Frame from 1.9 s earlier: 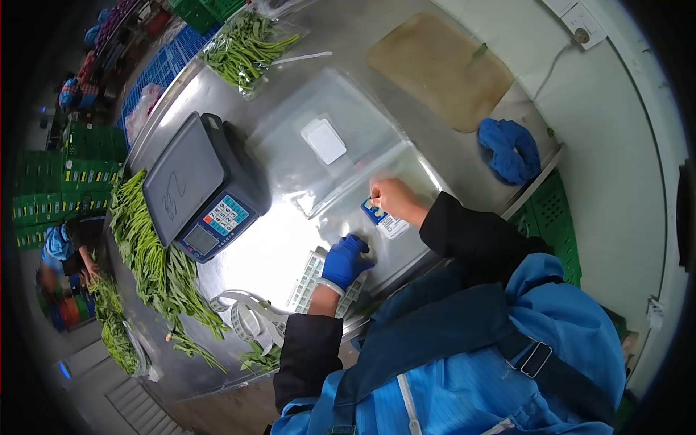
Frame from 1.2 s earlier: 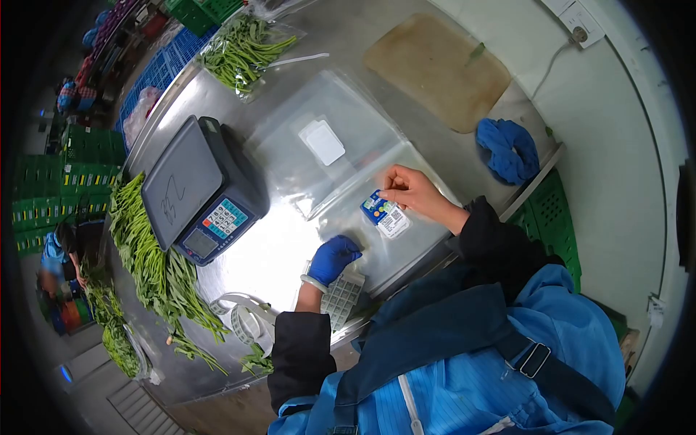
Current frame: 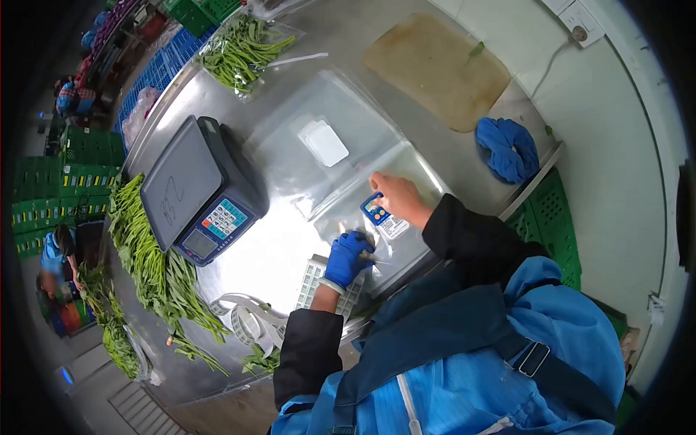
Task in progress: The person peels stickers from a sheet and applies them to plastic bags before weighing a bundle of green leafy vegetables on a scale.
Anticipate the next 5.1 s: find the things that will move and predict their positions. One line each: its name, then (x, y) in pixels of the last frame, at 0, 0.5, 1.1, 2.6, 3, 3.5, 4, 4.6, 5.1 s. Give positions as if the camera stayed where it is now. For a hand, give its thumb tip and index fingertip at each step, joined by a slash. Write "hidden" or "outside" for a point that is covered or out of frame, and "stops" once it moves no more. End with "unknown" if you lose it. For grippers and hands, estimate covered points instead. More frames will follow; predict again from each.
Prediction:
sheet of small green stickers: (324, 289) (324, 289) (339, 284) (350, 287) (371, 288) (319, 282) (302, 285) stops
clear plastic bag with blue label: (381, 224) (340, 184) (326, 146) stops
left hand: (373, 260)/(372, 248) (292, 213)/(296, 207) (313, 275)/(312, 262) (308, 258)/(311, 251) (316, 255)/(320, 251) (291, 254)/(280, 240) (355, 278)/(359, 268) (310, 282)/(306, 270) (333, 238)/(340, 235)
right hand: (374, 198)/(379, 187) (398, 177)/(400, 166) (355, 267)/(346, 244) (347, 241)/(347, 218) (341, 250)/(346, 239) (381, 209)/(385, 206) (377, 202)/(383, 193) (389, 199)/(392, 196) (394, 217)/(393, 212)

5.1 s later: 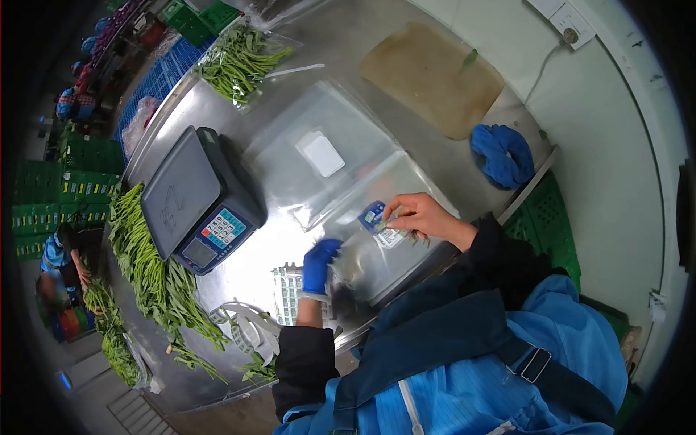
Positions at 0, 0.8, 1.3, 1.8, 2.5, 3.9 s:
clear plastic bag with blue label: (382, 228) (321, 154) hidden hidden hidden hidden
clear plastic bag with blue label: hidden (381, 230) (377, 231) (332, 192) (322, 152) hidden
left hand: (331, 247)/(338, 243) (349, 254)/(355, 253) (370, 274)/(362, 260) (279, 228)/(283, 223) (357, 262)/(355, 258) (270, 283)/(264, 275)
right hand: (389, 225)/(388, 220) (377, 211)/(381, 202) (364, 214)/(362, 205) (371, 208)/(373, 199) (368, 203)/(370, 191) (353, 248)/(347, 233)

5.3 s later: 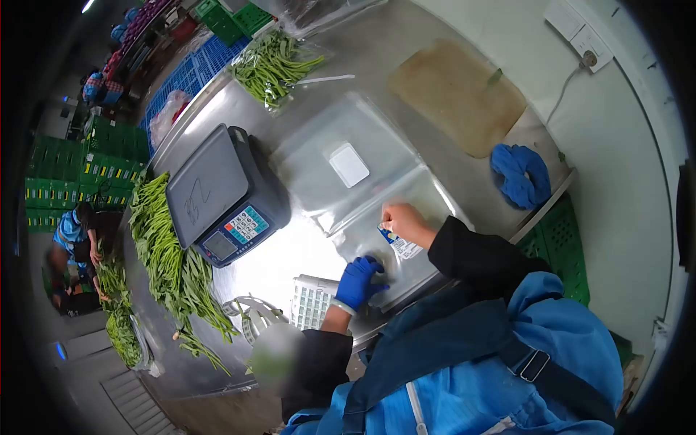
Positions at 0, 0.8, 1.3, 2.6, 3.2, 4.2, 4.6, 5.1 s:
sheet of small green stickers: (312, 303) (312, 303) (312, 303) (355, 299) (361, 278) (357, 281) (324, 292) (312, 283)
clear plastic bag with blue label: (398, 241) (399, 241) (349, 166) hidden hidden hidden hidden hidden
left hand: (383, 280)/(381, 268) (367, 257)/(372, 255) (371, 268)/(367, 257) (335, 292)/(328, 285) (312, 268)/(315, 266) (328, 267)/(329, 261) (298, 271)/(286, 257) (379, 275)/(378, 271)
right hand: (380, 225)/(387, 220) (399, 214)/(403, 211) (385, 229)/(388, 221) (371, 278)/(366, 255) (369, 250)/(380, 247) (357, 261)/(361, 250) (394, 228)/(401, 227) (393, 220)/(397, 217)

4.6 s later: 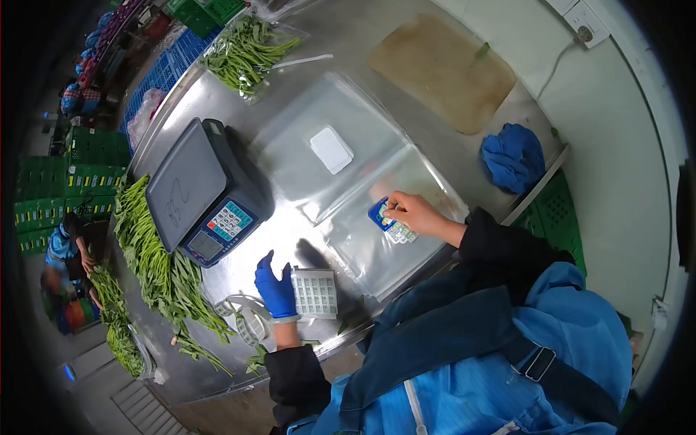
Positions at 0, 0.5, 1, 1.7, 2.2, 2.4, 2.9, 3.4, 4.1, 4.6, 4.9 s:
sheet of small green stickers: (314, 294) (298, 293) stops
clear plastic bag with blue label: (391, 226) (389, 226) (331, 154) hidden hidden hidden hidden hidden hidden hidden hidden
clear plastic bag with blue label: hidden hidden (388, 225) (389, 224) (332, 149) (332, 149) hidden hidden hidden hidden hidden
clear plastic bag with blue label: hidden hidden hidden hidden (387, 226) (387, 226) (333, 179) (331, 149) hidden hidden hidden
clear plastic bag with blue label: hidden hidden hidden hidden hidden hidden (386, 227) (386, 227) (339, 163) (331, 149) hidden
clear plastic bag with blue label: hidden hidden hidden hidden hidden hidden hidden hidden (387, 227) (388, 226) (341, 173)
left hand: (287, 265)/(272, 252) (372, 263)/(370, 259) (369, 260)/(365, 251) (361, 248)/(364, 246) (360, 256)/(355, 248) (380, 267)/(372, 259) (277, 227)/(283, 220) (377, 273)/(372, 262) (267, 239)/(271, 234) (366, 257)/(367, 253) (259, 241)/(259, 231)
right hand: (385, 214)/(392, 212) (383, 205)/(387, 202) (382, 212)/(385, 206) (394, 209)/(390, 196) (374, 216)/(369, 208) (375, 203)/(375, 196) (376, 204)/(377, 199) (376, 205)/(368, 199) (378, 212)/(377, 207) (382, 195)/(385, 185) (375, 213)/(369, 202)

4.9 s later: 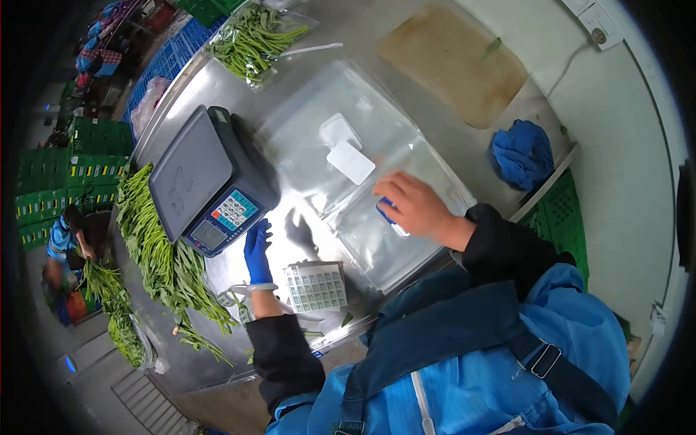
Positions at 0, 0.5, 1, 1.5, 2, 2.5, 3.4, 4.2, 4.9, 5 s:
sheet of small green stickers: (315, 287) (313, 298) (343, 317) (314, 306) (314, 306) (314, 306) (314, 306) (347, 289) (352, 288) (360, 290)
clear plastic bag with blue label: (350, 163) (340, 140) (340, 140) (340, 140) (340, 140) hidden hidden hidden hidden hidden
clear plastic bag with blue label: (398, 223) (398, 223) (398, 223) (398, 223) (398, 218) (346, 155) hidden hidden hidden hidden
clear plastic bag with blue label: hidden hidden hidden hidden hidden (395, 218) (346, 164) (337, 145) stops
left hand: (265, 231)/(264, 221) (297, 281)/(290, 261) (317, 279)/(314, 275) (364, 262)/(362, 251) (389, 263)/(388, 255) (257, 226)/(260, 217) (267, 233)/(270, 226) (304, 279)/(299, 266) (316, 269)/(315, 260) (321, 268)/(320, 257)
right hand: (385, 205)/(380, 194) (325, 276)/(317, 260) (332, 265)/(336, 260) (386, 206)/(392, 205) (397, 191)/(402, 189) (391, 209)/(391, 201) (417, 200)/(416, 188) (347, 254)/(353, 245) (359, 252)/(356, 223) (357, 258)/(354, 235)

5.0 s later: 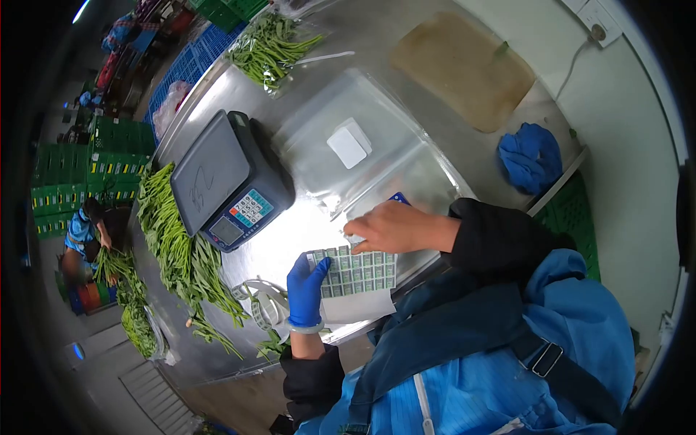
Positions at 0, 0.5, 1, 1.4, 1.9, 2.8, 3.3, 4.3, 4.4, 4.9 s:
sheet of small green stickers: (355, 278) (357, 274) (312, 281) stops
clear plastic bag with blue label: (405, 209) (405, 209) (405, 209) (397, 219) (346, 153) hidden hidden hidden hidden hidden
clear plastic bag with blue label: hidden hidden hidden hidden hidden (397, 220) (345, 165) hidden hidden hidden
clear plastic bag with blue label: hidden hidden hidden hidden hidden hidden (396, 223) (344, 158) stops
left hand: (326, 262)/(326, 252) (329, 255)/(331, 250) (356, 256)/(350, 248) (374, 248)/(376, 244) (389, 263)/(389, 249) (392, 260)/(388, 251) (277, 228)/(282, 224) (308, 234)/(314, 232) (380, 253)/(373, 245) (364, 233)/(367, 233)
right hand: (359, 253)/(357, 232) (357, 254)/(358, 243) (388, 209)/(394, 209) (389, 203)/(392, 201) (390, 205)/(395, 198) (388, 198)/(388, 188) (388, 211)/(386, 201) (385, 204)/(383, 201) (381, 205)/(380, 203) (418, 182)/(421, 174)

